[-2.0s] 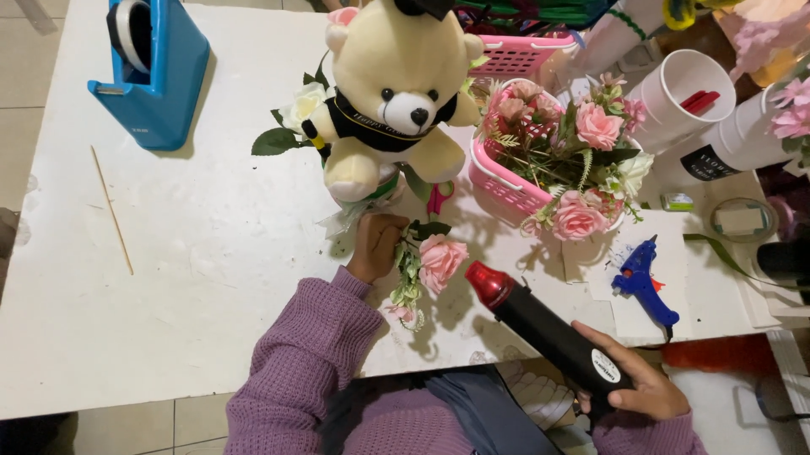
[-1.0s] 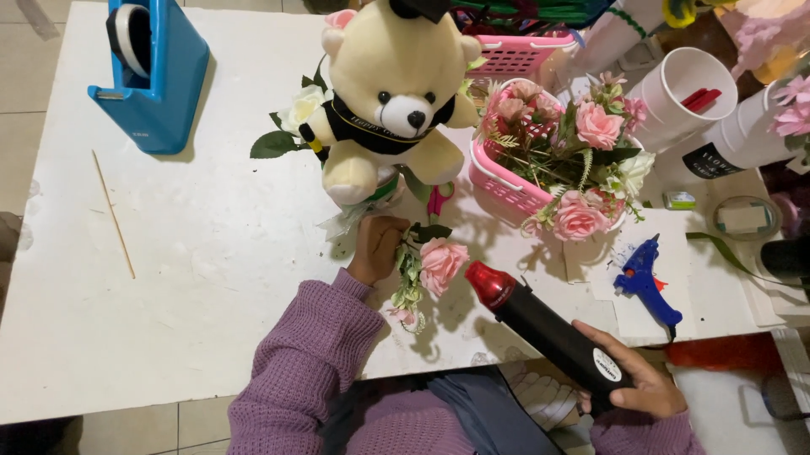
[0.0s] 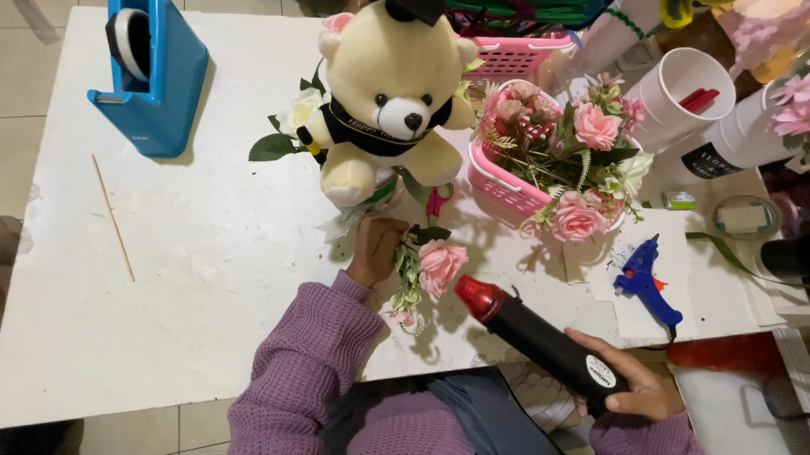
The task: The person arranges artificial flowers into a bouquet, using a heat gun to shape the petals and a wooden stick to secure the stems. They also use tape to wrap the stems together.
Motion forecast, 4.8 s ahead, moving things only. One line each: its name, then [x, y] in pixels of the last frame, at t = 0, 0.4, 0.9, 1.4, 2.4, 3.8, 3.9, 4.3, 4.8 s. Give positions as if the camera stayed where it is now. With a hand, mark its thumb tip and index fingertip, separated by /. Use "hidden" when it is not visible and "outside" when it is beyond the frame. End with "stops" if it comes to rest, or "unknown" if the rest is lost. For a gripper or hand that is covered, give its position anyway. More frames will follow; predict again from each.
pink artificial rose sprig: [428, 273] [428, 274] [428, 274] [429, 274] [413, 260] [415, 264] [415, 265] [417, 266] [436, 254]
black heat gun with red nozzle: [538, 340] [540, 341] [542, 344] [549, 331] [518, 257] [518, 247] stops
left hand: [397, 227]/[387, 252] [396, 227]/[387, 251] [396, 227]/[391, 253] [396, 227]/[389, 252] [399, 247]/[387, 218] [396, 241]/[397, 242] [400, 237]/[402, 240] [414, 226]/[421, 244] [389, 236]/[381, 216]
right hand: [608, 399]/[569, 332] [610, 402]/[570, 334] [613, 404]/[573, 336] [620, 403]/[574, 325] [532, 310]/[526, 261] [521, 299]/[533, 241] [522, 293]/[538, 241] [465, 266]/[471, 242] [458, 231]/[463, 210]

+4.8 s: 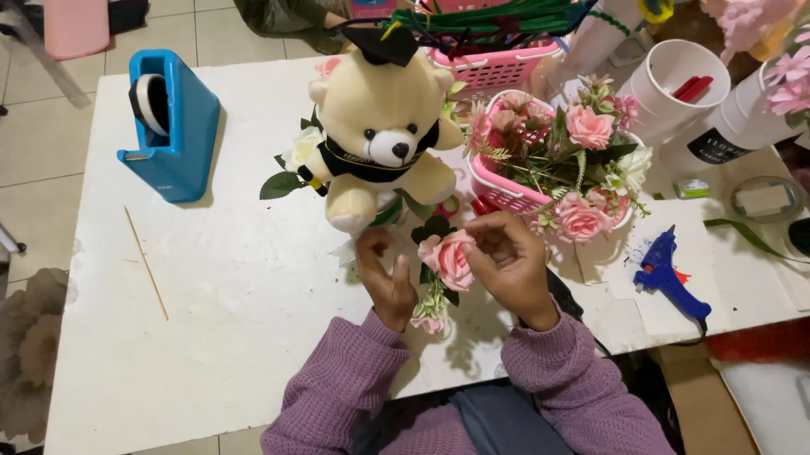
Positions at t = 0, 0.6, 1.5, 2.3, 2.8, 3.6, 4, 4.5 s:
pink artificial rose sprig: [444, 268] [447, 278] [436, 271] [440, 262] [437, 265] [438, 258] [435, 253] [433, 252]
left hand: [398, 255]/[389, 236] [461, 277]/[430, 273] [451, 273]/[416, 243] [420, 254]/[427, 247] [412, 255]/[427, 246] [426, 259]/[422, 261] [422, 250]/[414, 258] [419, 248]/[414, 260]
right hand: [463, 244]/[466, 223] [451, 259]/[454, 253] [445, 246]/[442, 238] [446, 241]/[433, 225] [443, 243]/[437, 240] [431, 244]/[436, 241] [442, 238]/[435, 236] [428, 246]/[428, 239]

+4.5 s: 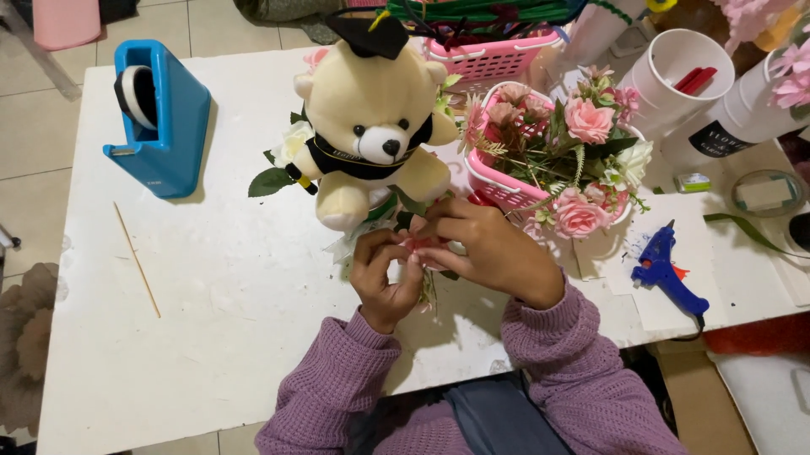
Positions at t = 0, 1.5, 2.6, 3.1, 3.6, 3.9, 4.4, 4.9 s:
pink artificial rose sprig: [428, 254] [429, 257] [434, 261] [426, 249] [430, 248] [428, 246] [426, 247] [445, 255]
left hand: [413, 250]/[408, 261] [420, 257]/[424, 255] [439, 270]/[438, 278] [421, 256]/[435, 264] [434, 262]/[440, 268] [433, 258]/[436, 267] [425, 257]/[431, 264] [422, 246]/[419, 218]
right hand: [422, 248]/[422, 241] [426, 242]/[435, 239] [439, 246]/[437, 257] [436, 248]/[430, 249] [449, 260]/[445, 258] [443, 255]/[444, 253] [436, 251]/[427, 245] [467, 241]/[461, 242]

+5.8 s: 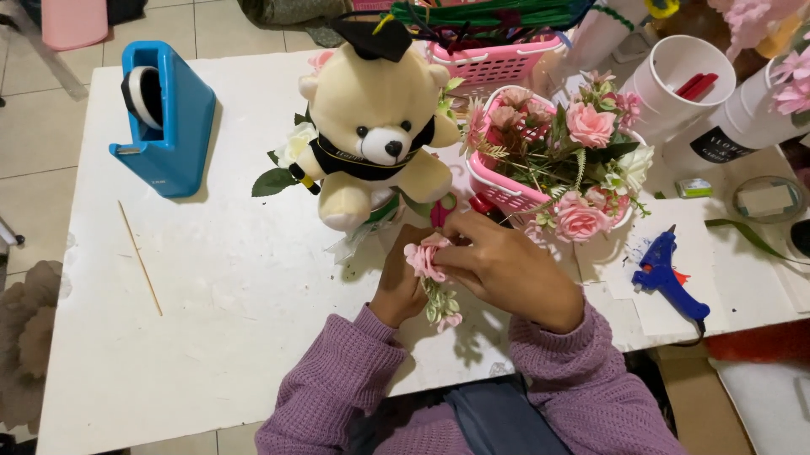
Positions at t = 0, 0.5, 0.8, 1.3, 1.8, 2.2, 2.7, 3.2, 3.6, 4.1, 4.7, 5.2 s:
left hand: [438, 255]/[442, 235] [430, 267]/[439, 237] [445, 269]/[437, 234] [441, 249]/[444, 232] [449, 251]/[450, 234] [442, 253]/[448, 233] [446, 253]/[444, 233] [441, 257]/[440, 240] [441, 255]/[443, 240] [447, 256]/[447, 237] [451, 267]/[443, 243] [425, 241]/[429, 235]
right hand: [446, 263]/[442, 266] [422, 262]/[437, 253] [425, 249]/[440, 243] [441, 255]/[452, 252] [434, 248]/[454, 253] [440, 248]/[454, 253] [431, 246]/[447, 257] [435, 244]/[451, 255] [431, 241]/[444, 247] [428, 244]/[444, 254] [436, 256]/[449, 256] [435, 256]/[433, 243]

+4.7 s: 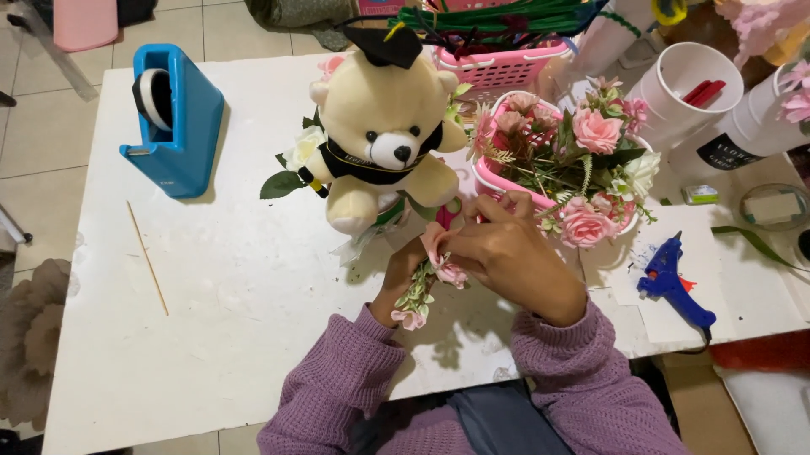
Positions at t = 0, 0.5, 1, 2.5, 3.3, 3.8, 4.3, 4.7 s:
pink artificial rose sprig: [434, 264] [434, 274] [422, 268] [423, 252] [428, 254] [423, 246] [420, 251] [411, 248]
left hand: [456, 270]/[449, 246] [430, 245]/[433, 238] [423, 251]/[427, 243] [449, 254]/[448, 236] [426, 241]/[436, 228] [425, 251]/[432, 239] [393, 276]/[399, 263] [388, 286]/[393, 270]
right hand: [442, 260]/[455, 259] [441, 259]/[439, 246] [453, 243]/[445, 244] [427, 251]/[437, 244] [450, 240]/[445, 237] [451, 252]/[450, 244] [451, 243]/[448, 248] [437, 255]/[431, 245]

